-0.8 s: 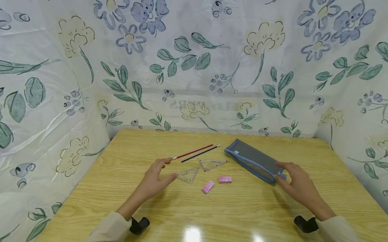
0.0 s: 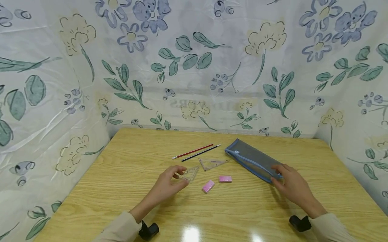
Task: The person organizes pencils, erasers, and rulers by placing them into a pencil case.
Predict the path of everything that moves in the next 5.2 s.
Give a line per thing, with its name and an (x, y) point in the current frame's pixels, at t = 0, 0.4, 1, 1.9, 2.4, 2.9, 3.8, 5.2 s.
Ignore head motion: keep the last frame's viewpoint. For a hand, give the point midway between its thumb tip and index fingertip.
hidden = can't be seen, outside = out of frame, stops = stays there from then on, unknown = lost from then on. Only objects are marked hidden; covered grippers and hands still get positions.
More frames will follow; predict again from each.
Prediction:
pink eraser: (208, 186) (208, 186) (208, 186) (208, 186) (208, 186) (208, 186) (208, 186) (210, 177)
left hand: (179, 174) (183, 177) (190, 181) (195, 186) (196, 186) (197, 187) (195, 188) (197, 176)
right hand: (260, 172) (257, 172) (257, 172) (256, 171) (257, 170) (257, 167) (260, 164) (264, 163)

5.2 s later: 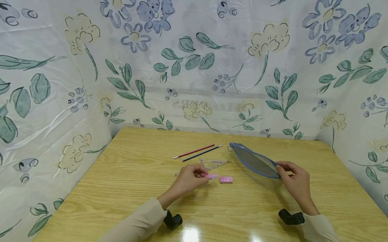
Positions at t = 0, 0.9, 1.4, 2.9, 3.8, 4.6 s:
pink eraser: (211, 177) (220, 171) (226, 167) (240, 161) (247, 161) (251, 161)
left hand: (198, 176) (207, 171) (213, 168) (226, 162) (234, 162) (239, 161)

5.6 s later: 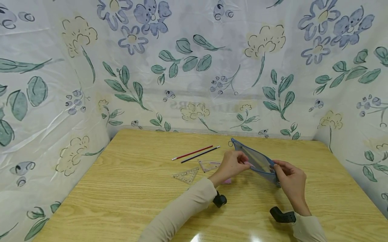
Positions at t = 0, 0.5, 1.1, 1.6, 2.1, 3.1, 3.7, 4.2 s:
left hand: (239, 163) (238, 163) (236, 162) (229, 157) (221, 158) (212, 163) (210, 170) (211, 175)

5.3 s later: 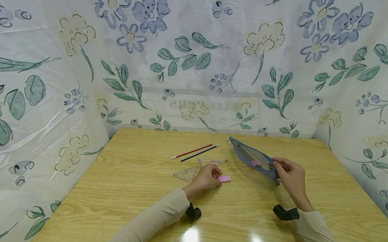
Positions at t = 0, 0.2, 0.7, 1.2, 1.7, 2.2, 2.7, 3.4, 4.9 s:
pink eraser: (224, 179) (225, 179) (224, 177) (223, 174) (223, 170) (226, 166) (229, 161) (233, 159) (240, 161)
left hand: (211, 179) (211, 179) (212, 176) (210, 174) (210, 170) (214, 166) (216, 162) (220, 160) (228, 159)

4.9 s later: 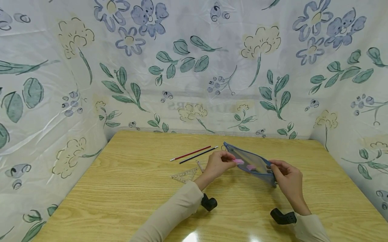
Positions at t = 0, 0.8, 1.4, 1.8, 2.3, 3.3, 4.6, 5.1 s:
pink eraser: (238, 162) (237, 163) (247, 163) stops
left hand: (226, 161) (227, 161) (227, 161) (226, 161) (220, 163) (207, 164) (184, 166) (181, 170)

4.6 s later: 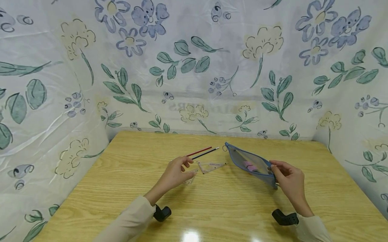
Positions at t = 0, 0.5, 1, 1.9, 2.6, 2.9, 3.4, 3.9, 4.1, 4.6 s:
left hand: (185, 167) (182, 172) (182, 177) (180, 179) (179, 182) (178, 183) (180, 180) (183, 174) stops

